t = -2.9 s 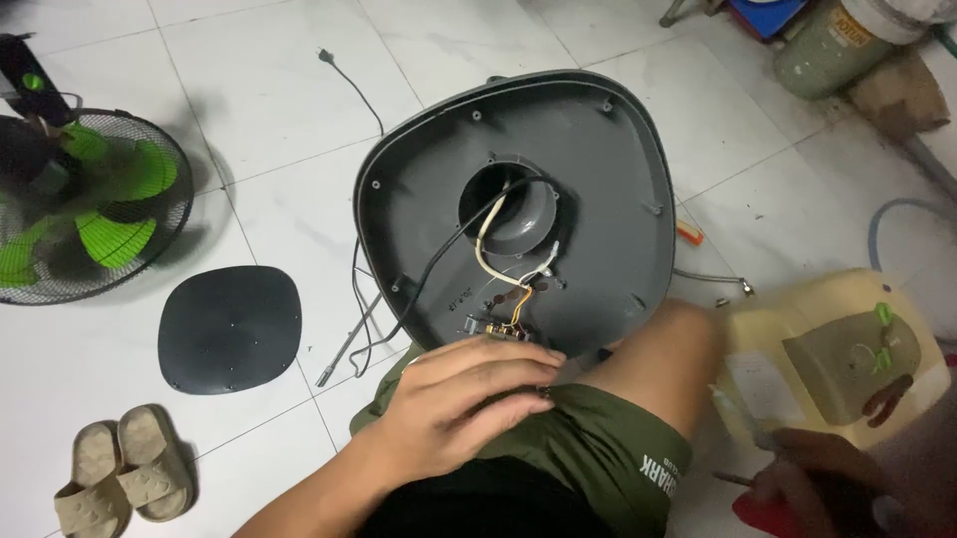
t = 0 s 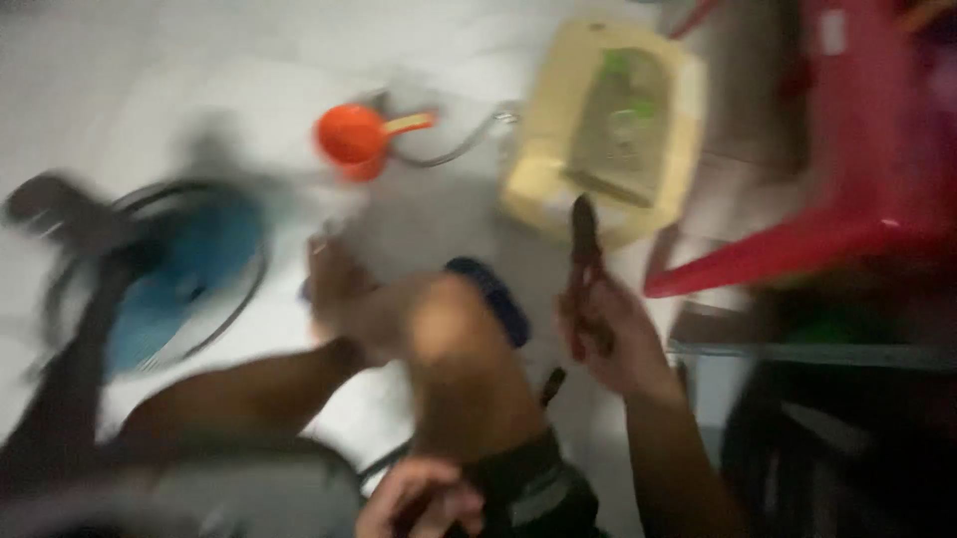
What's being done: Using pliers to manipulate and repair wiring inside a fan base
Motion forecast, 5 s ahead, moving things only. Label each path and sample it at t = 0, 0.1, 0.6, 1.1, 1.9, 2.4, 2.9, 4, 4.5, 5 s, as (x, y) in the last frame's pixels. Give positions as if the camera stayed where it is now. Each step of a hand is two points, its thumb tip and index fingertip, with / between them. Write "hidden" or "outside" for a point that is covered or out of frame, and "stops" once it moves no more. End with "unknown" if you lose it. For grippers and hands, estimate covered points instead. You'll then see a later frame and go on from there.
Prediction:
red-handled cutting pliers: (586, 269) (518, 329) outside outside outside outside outside outside outside outside
left hand: (447, 499)/(450, 473) (432, 526)/(435, 498) outside outside outside outside outside outside outside outside
right hand: (593, 280)/(580, 284) (544, 340)/(512, 322) outside outside outside outside outside outside outside outside

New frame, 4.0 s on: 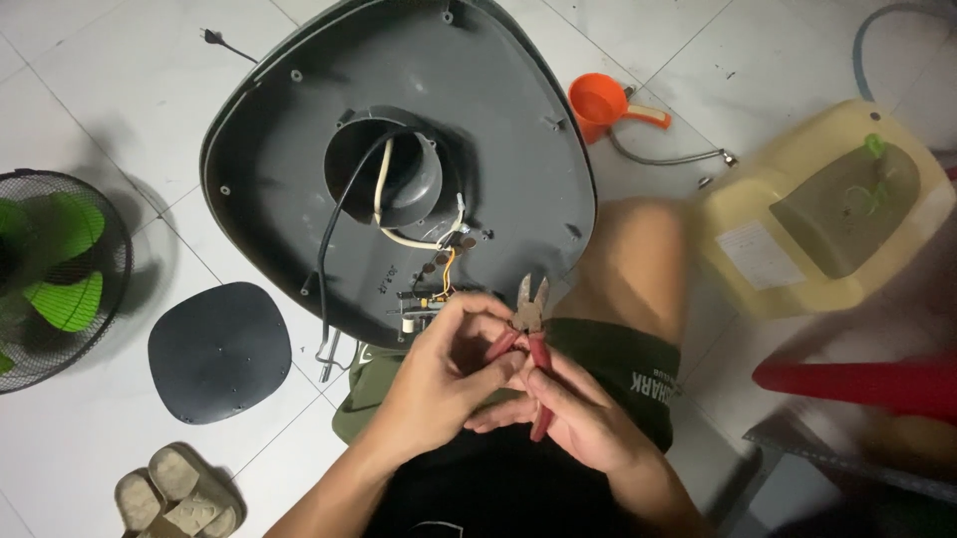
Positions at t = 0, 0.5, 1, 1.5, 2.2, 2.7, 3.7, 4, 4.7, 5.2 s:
red-handled cutting pliers: (528, 338) (528, 357) (515, 347) (519, 346) (501, 362) (513, 370) (512, 354) (503, 354) stops
left hand: (517, 365)/(513, 318) (511, 381)/(517, 348) (508, 373)/(519, 347) (503, 375)/(512, 340) (499, 385)/(499, 355) (511, 382)/(505, 327) (515, 380)/(496, 332) (510, 385)/(499, 337) (511, 378)/(506, 349) (508, 378)/(503, 358)
right hand: (532, 381)/(493, 346) (550, 392)/(500, 371) (533, 372)/(522, 396) (540, 371)/(524, 387) (535, 362)/(544, 403) (537, 356)/(569, 390) (539, 368)/(542, 328) (513, 364)/(500, 359) (527, 360)/(515, 358) (511, 370)/(506, 358)

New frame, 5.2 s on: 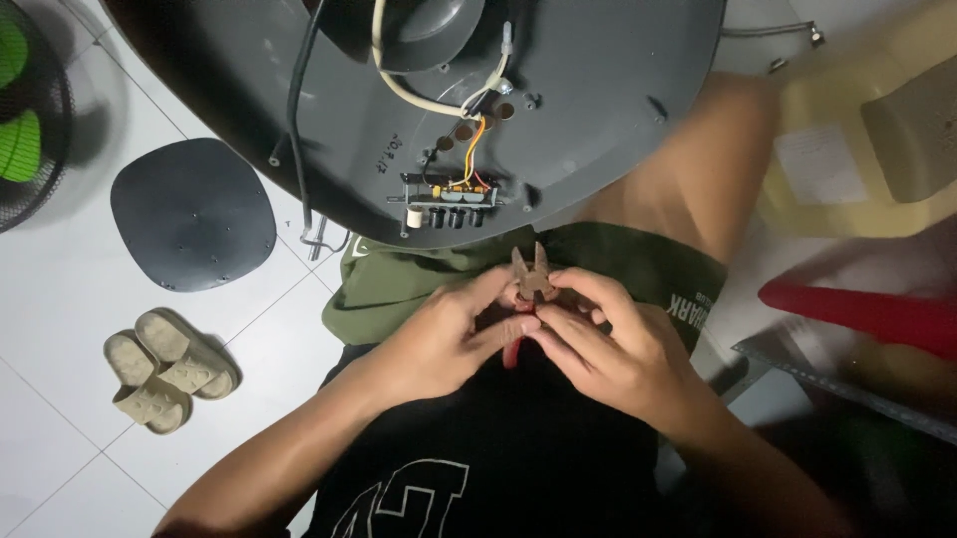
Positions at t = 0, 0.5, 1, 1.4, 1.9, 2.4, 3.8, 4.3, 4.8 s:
red-handled cutting pliers: (534, 302) (539, 302) (534, 304) (527, 299) (521, 305) (520, 297) (296, 300) (285, 288) (368, 299)
gray fan base with wiring: (411, 40) (411, 40) (411, 40) (411, 40) (411, 40) (411, 40) (444, 27) outside outside
left hand: (539, 329)/(534, 303) (545, 337)/(540, 301) (528, 338)/(529, 307) (534, 326)/(525, 299) (530, 330)/(510, 325) (523, 315)/(507, 323) (278, 317)/(282, 293) (267, 307)/(266, 297) (349, 314)/(363, 295)
right hand: (541, 318)/(539, 305) (544, 311)/(540, 309) (570, 329)/(572, 295) (548, 336)/(556, 284) (545, 326)/(534, 322) (580, 290)/(566, 295) (514, 214)/(497, 197) (520, 218)/(502, 198) (544, 221)/(524, 194)

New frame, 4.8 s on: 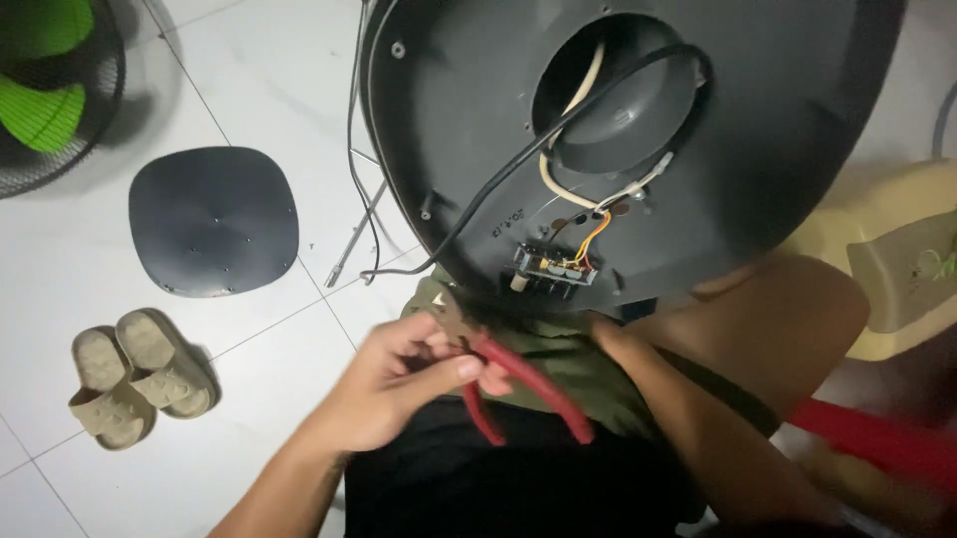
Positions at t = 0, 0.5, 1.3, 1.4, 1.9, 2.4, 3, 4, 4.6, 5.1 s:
red-handled cutting pliers: (490, 356) (577, 342) (595, 361) (593, 361) (603, 365) (630, 356) (654, 353) (660, 355) (644, 350) (610, 355)
gray fan base with wiring: (621, 97) (584, 90) stops
left hand: (470, 367)/(486, 351) (573, 355)/(580, 352) (586, 393)/(596, 358) (586, 394)/(596, 361) (594, 385)/(602, 351) (625, 383)/(638, 328) (655, 385)/(670, 291) (681, 386)/(687, 309) (640, 366)/(670, 295) (608, 367)/(608, 307)
right hand: (580, 285)/(563, 257) (621, 389)/(621, 369) (596, 381)/(617, 383) (598, 380)/(614, 389) (625, 400)/(661, 370) (652, 413)/(558, 355) (633, 428)/(613, 389) (614, 415)/(593, 381) (625, 425)/(579, 411) (623, 410)/(594, 421)

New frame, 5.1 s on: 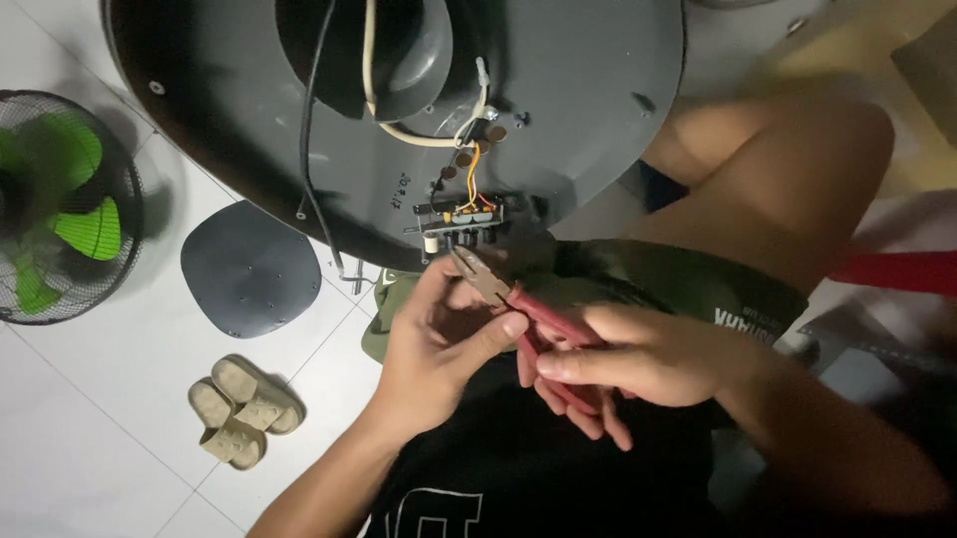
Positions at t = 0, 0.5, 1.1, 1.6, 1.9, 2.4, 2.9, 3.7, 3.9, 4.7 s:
red-handled cutting pliers: (526, 314) (527, 314) (543, 325) (565, 317) (568, 320) (556, 323) (544, 327) (544, 315) (543, 313) (552, 309)
left hand: (515, 328)/(507, 267) (517, 347)/(508, 262) (552, 359)/(533, 266) (549, 361)/(538, 251) (539, 360)/(546, 253) (542, 370)/(550, 250) (525, 380)/(545, 314) (532, 355)/(538, 260) (529, 352)/(537, 262) (537, 357)/(552, 270)
right hand: (553, 366)/(538, 383) (561, 365)/(549, 388) (565, 384)/(551, 390) (575, 377)/(549, 359) (572, 376)/(547, 360) (549, 380)/(525, 338) (534, 383)/(506, 327) (529, 371)/(517, 350) (528, 365)/(515, 353) (540, 363)/(532, 336)

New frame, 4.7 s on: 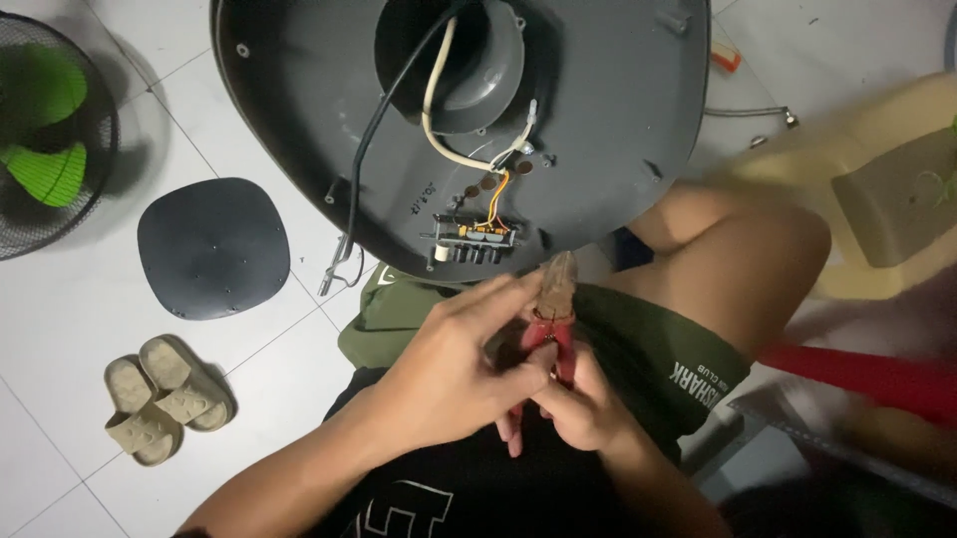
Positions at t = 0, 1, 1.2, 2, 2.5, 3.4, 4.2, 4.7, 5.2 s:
red-handled cutting pliers: (550, 326) (535, 334) (536, 337) (532, 330) (541, 324) (547, 333) (549, 334) (557, 347) (546, 336)
left hand: (536, 368)/(561, 287) (536, 364)/(549, 312) (515, 368)/(539, 334) (524, 343)/(531, 287) (539, 339)/(540, 327) (553, 346)/(545, 342) (550, 346)/(544, 337) (549, 358)/(544, 350) (547, 350)/(546, 338)
right hand: (526, 378)/(521, 351) (558, 376)/(551, 400) (563, 394)/(517, 383) (537, 362)/(553, 337) (558, 333)/(569, 327) (555, 336)/(569, 318) (547, 336)/(561, 312) (567, 359)/(581, 339) (556, 332)/(559, 337)

